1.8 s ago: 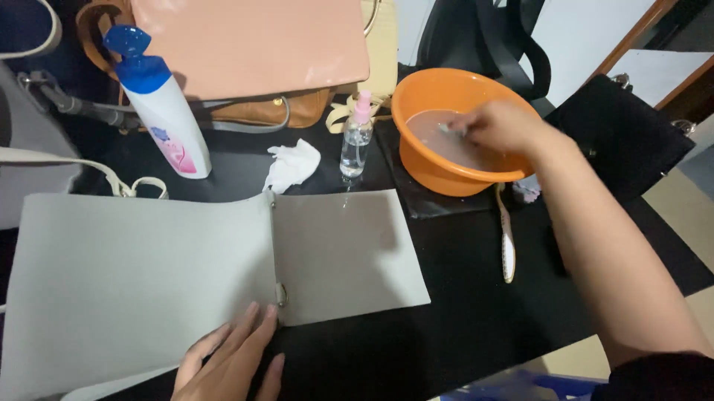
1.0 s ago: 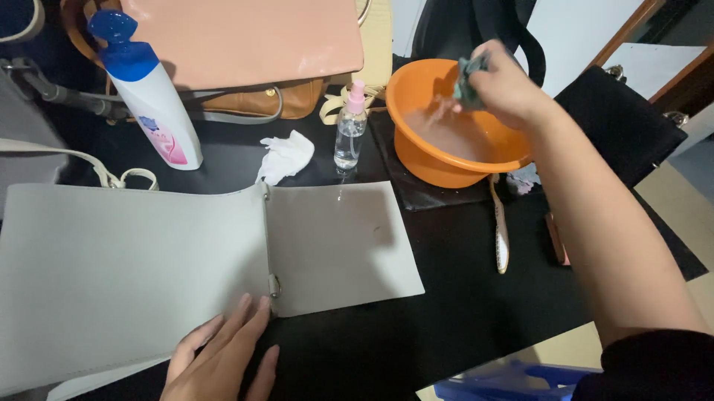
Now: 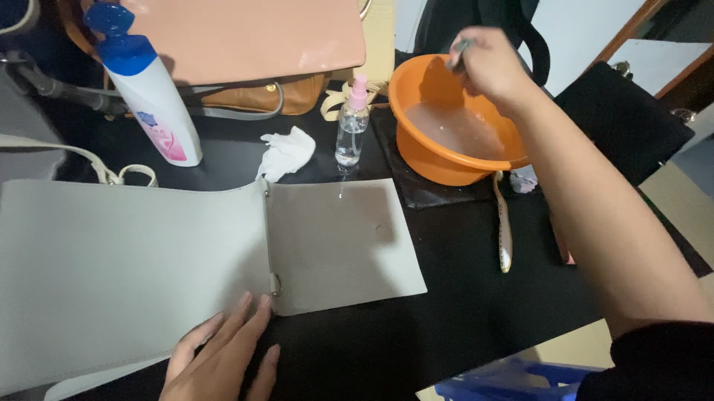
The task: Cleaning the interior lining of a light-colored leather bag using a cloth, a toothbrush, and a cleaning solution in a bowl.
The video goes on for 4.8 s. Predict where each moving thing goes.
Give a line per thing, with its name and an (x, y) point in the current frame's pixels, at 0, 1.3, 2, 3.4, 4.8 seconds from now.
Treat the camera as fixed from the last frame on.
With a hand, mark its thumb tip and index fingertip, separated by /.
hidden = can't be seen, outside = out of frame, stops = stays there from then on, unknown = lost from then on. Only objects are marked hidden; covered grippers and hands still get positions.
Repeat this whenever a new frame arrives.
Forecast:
small green cloth: (459, 56) hidden (462, 67) hidden (342, 181)
right hand: (467, 56)/(457, 60) (450, 31)/(474, 78) (456, 27)/(471, 80) (499, 6)/(501, 60) (339, 189)/(346, 184)

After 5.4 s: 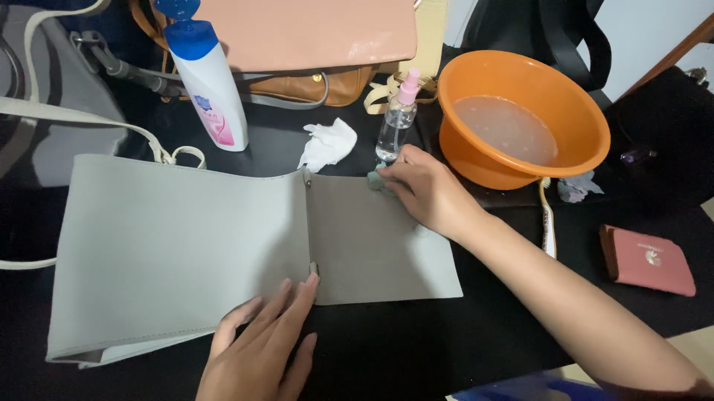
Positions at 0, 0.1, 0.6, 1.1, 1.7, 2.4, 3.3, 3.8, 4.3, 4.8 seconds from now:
small green cloth: (379, 178) (372, 181) (342, 183) (320, 184) (319, 195) (322, 242) (352, 181) (348, 219) (385, 324) (387, 180)
left hand: (310, 337)/(315, 277) (308, 338)/(315, 277) (306, 335)/(314, 280) (304, 333)/(315, 280) (306, 335)/(317, 279) (304, 335)/(315, 282) (316, 342)/(314, 279) (314, 339)/(313, 278) (313, 340)/(315, 282) (344, 347)/(340, 301)
right hand: (385, 182)/(385, 186) (382, 185)/(374, 184) (350, 183)/(347, 188) (323, 188)/(320, 193) (329, 203)/(313, 203) (338, 252)/(316, 248) (362, 177)/(347, 172) (362, 220)/(345, 218) (394, 302)/(374, 299) (394, 182)/(384, 177)

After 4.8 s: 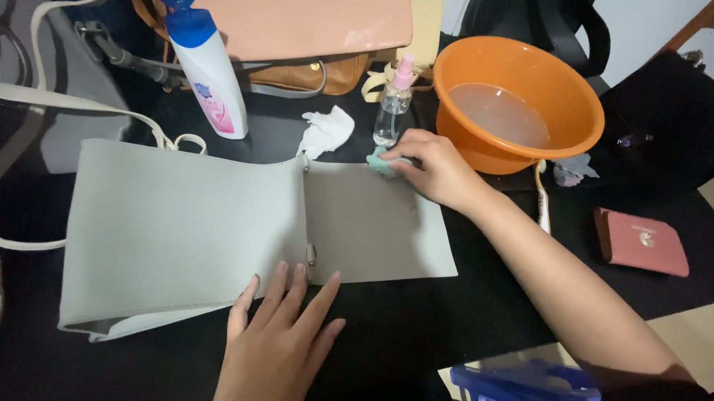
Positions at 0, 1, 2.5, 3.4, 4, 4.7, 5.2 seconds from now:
small green cloth: (383, 163) (415, 169) (565, 115) (500, 108) (528, 72) (525, 52) (536, 47)
left hand: (340, 321)/(336, 277) (357, 314)/(338, 280) (322, 316)/(326, 290) (318, 315)/(320, 293) stops
right hand: (390, 165)/(379, 160) (427, 176)/(411, 164) (578, 124)/(562, 113) (509, 115)/(514, 110) (540, 79)/(514, 84) (533, 52)/(519, 61) (526, 22)/(550, 60)

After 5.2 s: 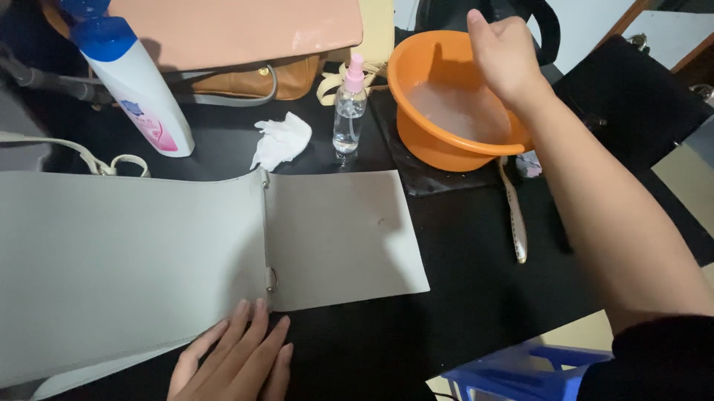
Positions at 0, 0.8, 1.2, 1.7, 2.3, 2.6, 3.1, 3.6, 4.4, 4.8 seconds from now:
small green cloth: (487, 41) (503, 32) (511, 27) hidden hidden hidden hidden hidden (302, 176) (294, 169)
left hand: (283, 346)/(287, 318) (288, 347)/(291, 319) (285, 351)/(291, 320) (282, 358)/(285, 322) (286, 352)/(289, 319) (285, 355)/(287, 318) (284, 344)/(289, 322) (282, 355)/(286, 329) (285, 364)/(278, 334) (311, 330)/(241, 214)
right hand: (474, 15)/(501, 54) (473, 40)/(477, 19) (488, 17)/(472, 20) outside/(519, 45) outside/(509, 50) (468, 15)/(498, 63) outside/(529, 20) (483, 39)/(486, 35) (295, 197)/(295, 173) (290, 180)/(289, 159)

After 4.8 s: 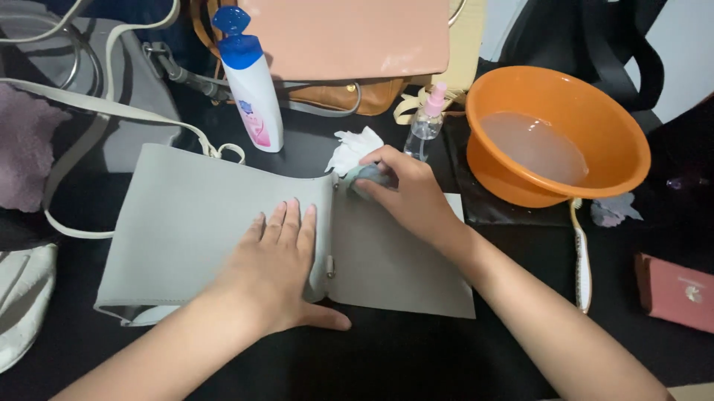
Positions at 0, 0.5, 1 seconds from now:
small green cloth: (366, 177) (350, 190) (337, 253)
right hand: (361, 187)/(364, 168) (348, 195)/(342, 184) (349, 283)/(330, 274)

